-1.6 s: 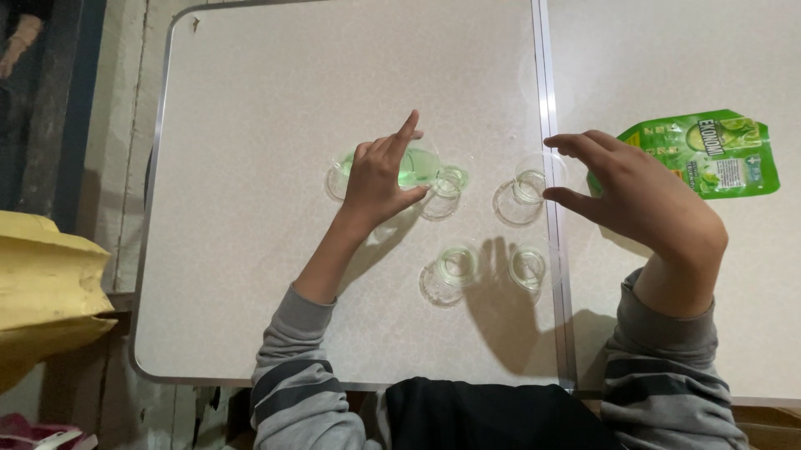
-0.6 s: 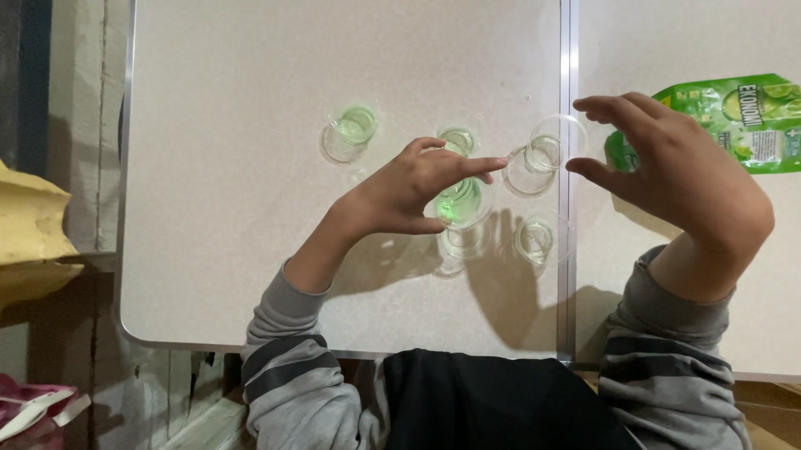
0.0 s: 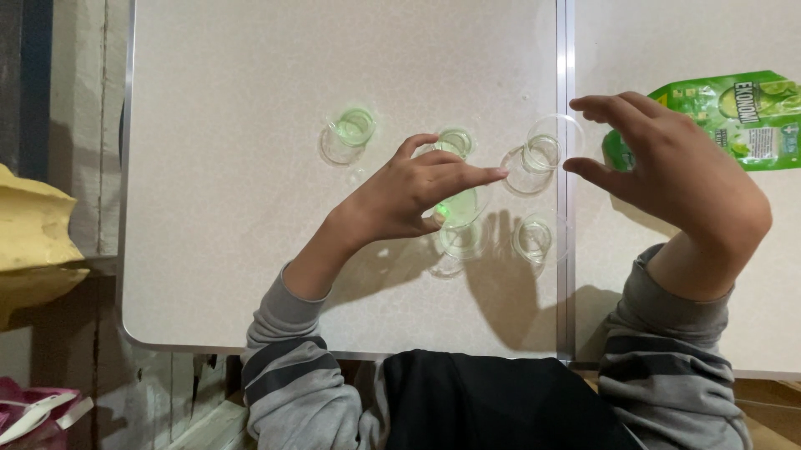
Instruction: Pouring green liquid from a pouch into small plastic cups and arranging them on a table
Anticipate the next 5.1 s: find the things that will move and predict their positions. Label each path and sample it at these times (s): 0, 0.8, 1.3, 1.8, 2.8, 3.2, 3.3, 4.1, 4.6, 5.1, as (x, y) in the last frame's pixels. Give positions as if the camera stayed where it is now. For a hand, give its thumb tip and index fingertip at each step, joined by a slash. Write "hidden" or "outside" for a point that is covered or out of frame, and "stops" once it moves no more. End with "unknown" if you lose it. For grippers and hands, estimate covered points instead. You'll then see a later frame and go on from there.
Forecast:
small clear plastic cup: (457, 204) (453, 202) (488, 184) (530, 195) (533, 189) (533, 189) (532, 189) (535, 101) (540, 99) (531, 106)
left hand: (435, 215)/(497, 174) (441, 222)/(488, 152) (488, 222)/(490, 120) (501, 226)/(536, 157) (481, 207)/(535, 156) (471, 199)/(535, 157) (474, 205)/(534, 156) (495, 136)/(540, 48) (490, 126)/(550, 46) (499, 151)/(526, 46)
right hand: (570, 169)/(573, 108) (574, 167)/(577, 107) (580, 112)/(572, 90) (544, 164)/(496, 86) (540, 162)/(503, 114) (542, 162)/(504, 107) (544, 164)/(507, 103) (571, 144)/(544, 82) (567, 145)/(541, 83) (571, 142)/(548, 81)

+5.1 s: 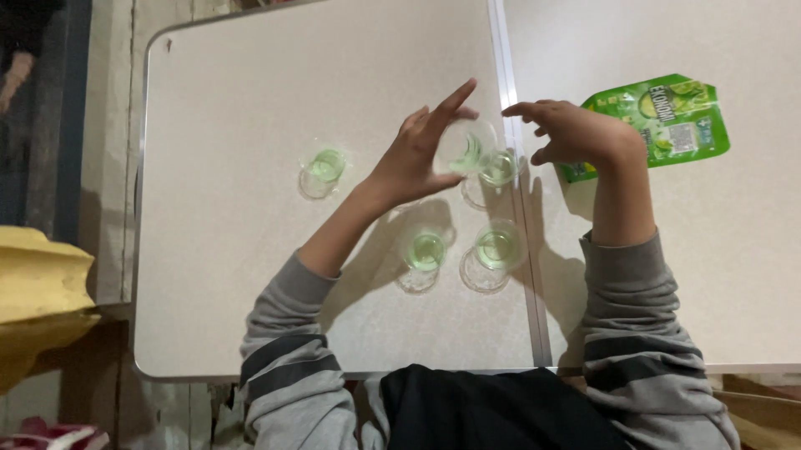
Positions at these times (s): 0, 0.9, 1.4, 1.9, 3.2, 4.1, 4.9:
small clear plastic cup: (467, 149) (314, 279) stops
green dish soap pouch: (651, 122) (651, 122) hidden hidden (589, 259) (578, 235) (571, 239)
left hand: (466, 183)/(467, 90) (342, 304)/(322, 228) (350, 336)/(327, 228) (300, 314)/(235, 200) (556, 288)/(568, 263) (567, 260)/(569, 258) (560, 259)/(569, 250)

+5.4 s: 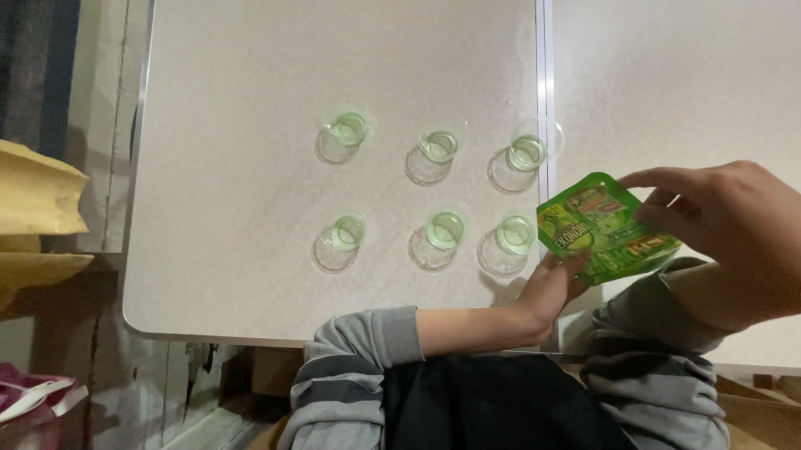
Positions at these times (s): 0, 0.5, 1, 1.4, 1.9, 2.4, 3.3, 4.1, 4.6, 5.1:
green dish soap pouch: (603, 230) (557, 226) (539, 223) (542, 219) (538, 215) (531, 205) (440, 215) (469, 101) (454, 85) (453, 93)
left hand: (584, 250)/(590, 244) (560, 275)/(562, 240) (537, 261)/(528, 227) (532, 250)/(526, 218) (519, 239)/(524, 210) (530, 247)/(518, 210) (440, 238)/(422, 211) (447, 145)/(446, 120) (420, 107)/(436, 102) (423, 117)/(431, 112)
right hand: (650, 228)/(618, 189) (598, 213)/(578, 189) (566, 208)/(545, 182) (569, 206)/(556, 189) (556, 200)/(545, 186) (569, 196)/(561, 182) (446, 196)/(428, 197) (493, 97)/(470, 55) (462, 64)/(432, 31) (455, 74)/(430, 42)

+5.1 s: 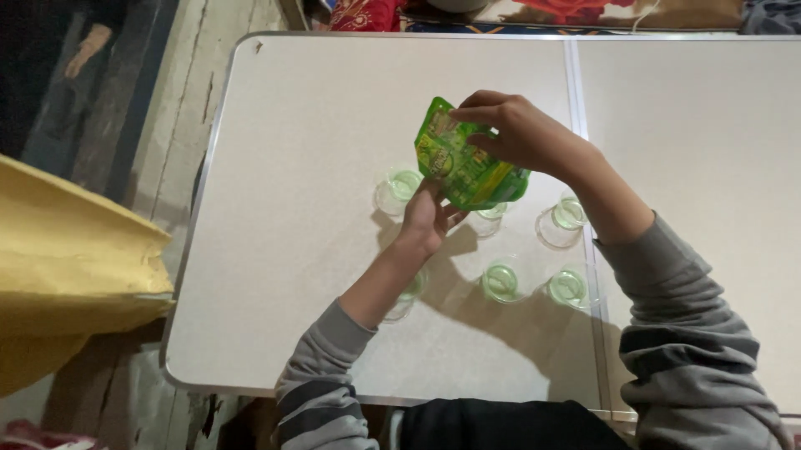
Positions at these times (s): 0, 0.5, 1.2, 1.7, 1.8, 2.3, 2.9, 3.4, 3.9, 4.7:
green dish soap pouch: (469, 156) (500, 160) (565, 179) (567, 179) (567, 178) (571, 178) (667, 177) (654, 196) (688, 170) (693, 169)
left hand: (440, 175)/(447, 171) (481, 191)/(474, 167) (521, 192)/(540, 196) (539, 201)/(538, 194) (530, 200)/(537, 195) (532, 194)/(543, 195) (623, 217)/(619, 201) (616, 225)/(617, 218) (549, 196)/(561, 172) (244, 146)/(275, 121)
right hand: (474, 142)/(453, 116) (529, 159)/(507, 113) (589, 155)/(604, 168) (589, 159)/(594, 173) (589, 160)/(594, 173) (594, 160)/(596, 170) (708, 164)/(709, 162) (687, 180)/(676, 181) (700, 181)/(754, 136) (701, 183)/(759, 105)

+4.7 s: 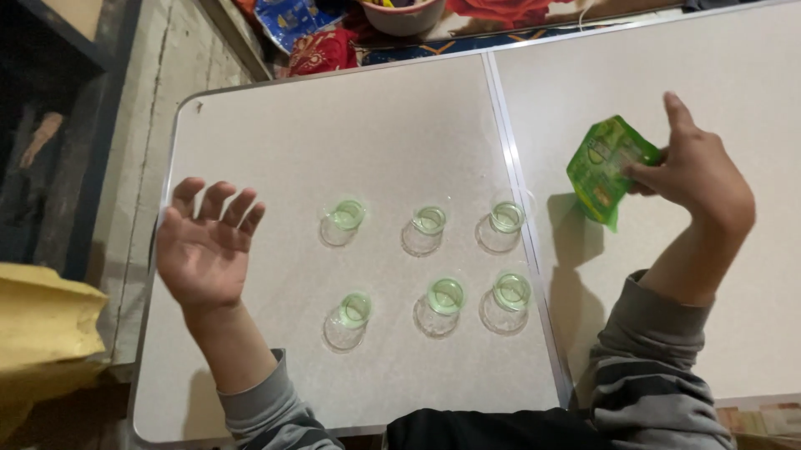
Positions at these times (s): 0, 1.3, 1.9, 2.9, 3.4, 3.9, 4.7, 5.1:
green dish soap pouch: (609, 169) (598, 178) (598, 184) (610, 177) stops
small clear plastic cup: (508, 216) (508, 216) (508, 216) (508, 216) (508, 216) (508, 216) (496, 208) (479, 180)
left hand: (168, 213)/(197, 185) (202, 209)/(230, 190) (332, 233)/(315, 180) (344, 237)/(335, 180) (339, 236)/(339, 189) (335, 239)/(335, 185) (328, 236)/(335, 192) (325, 232)/(328, 189)
right hand: (632, 176)/(670, 96) (641, 196)/(636, 188) (635, 182)/(645, 142) unknown

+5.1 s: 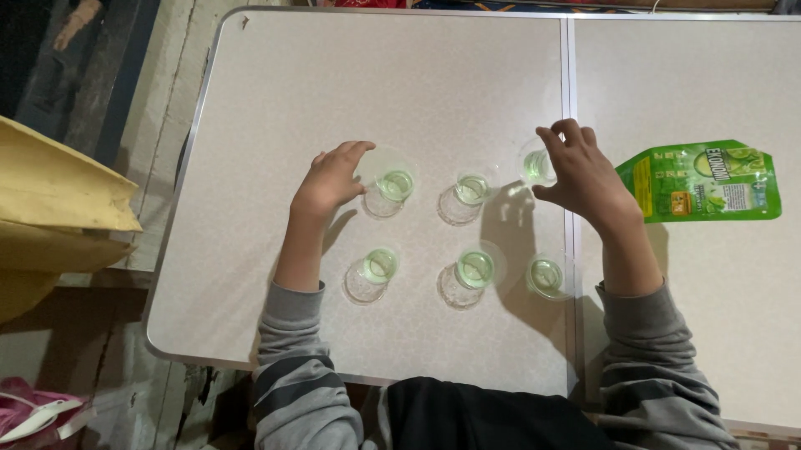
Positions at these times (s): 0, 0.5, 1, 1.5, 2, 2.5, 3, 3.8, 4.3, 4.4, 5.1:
small clear plastic cup: (541, 165) (518, 155) (504, 152) (501, 144) (544, 174) (540, 200) stops
small clear plastic cup: (473, 188) (473, 188) (473, 188) (473, 188) (473, 188) (473, 188) (473, 188) (471, 173) (430, 156) (426, 155) (418, 154)
left hand: (361, 191)/(372, 148) (368, 189)/(372, 147) (371, 191)/(374, 147) (370, 191)/(373, 148) (371, 194)/(371, 148) (369, 199)/(370, 150) (370, 200)/(373, 147) (361, 202)/(368, 144) (358, 197)/(360, 137) stops
right hand: (534, 195)/(540, 133) (523, 185)/(519, 128) (517, 178)/(507, 131) (515, 172)/(488, 145) (549, 207)/(545, 144) (567, 227)/(543, 170) (545, 215)/(534, 148) (482, 204)/(451, 152) (444, 176)/(405, 129) (444, 172)/(402, 130) (439, 159)/(384, 130)

